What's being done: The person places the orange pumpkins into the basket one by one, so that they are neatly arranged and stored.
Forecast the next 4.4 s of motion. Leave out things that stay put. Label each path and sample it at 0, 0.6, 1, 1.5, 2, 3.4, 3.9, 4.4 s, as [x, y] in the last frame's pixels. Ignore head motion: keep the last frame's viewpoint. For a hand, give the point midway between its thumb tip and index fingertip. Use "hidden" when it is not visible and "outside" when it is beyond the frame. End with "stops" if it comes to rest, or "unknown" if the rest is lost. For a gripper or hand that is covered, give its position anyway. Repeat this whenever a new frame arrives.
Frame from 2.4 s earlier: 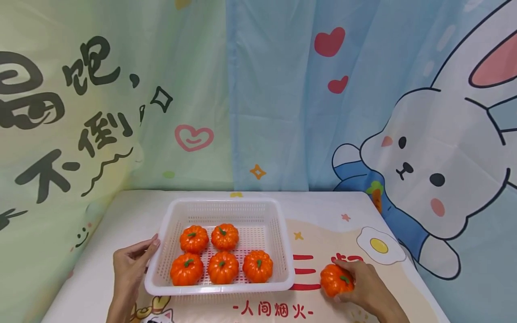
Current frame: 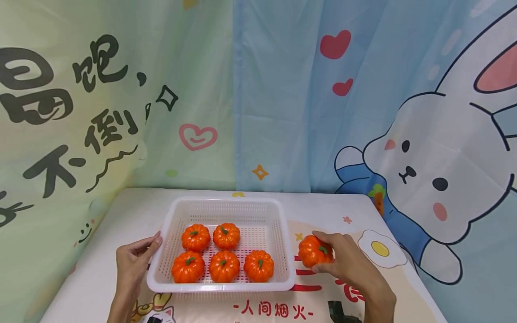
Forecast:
small orange pumpkin: [315, 252] [304, 245] [295, 239] [278, 232] [269, 230] [259, 233] stops
right hand: [315, 248] [304, 243] [295, 236] [279, 229] [272, 227] [261, 230] stops

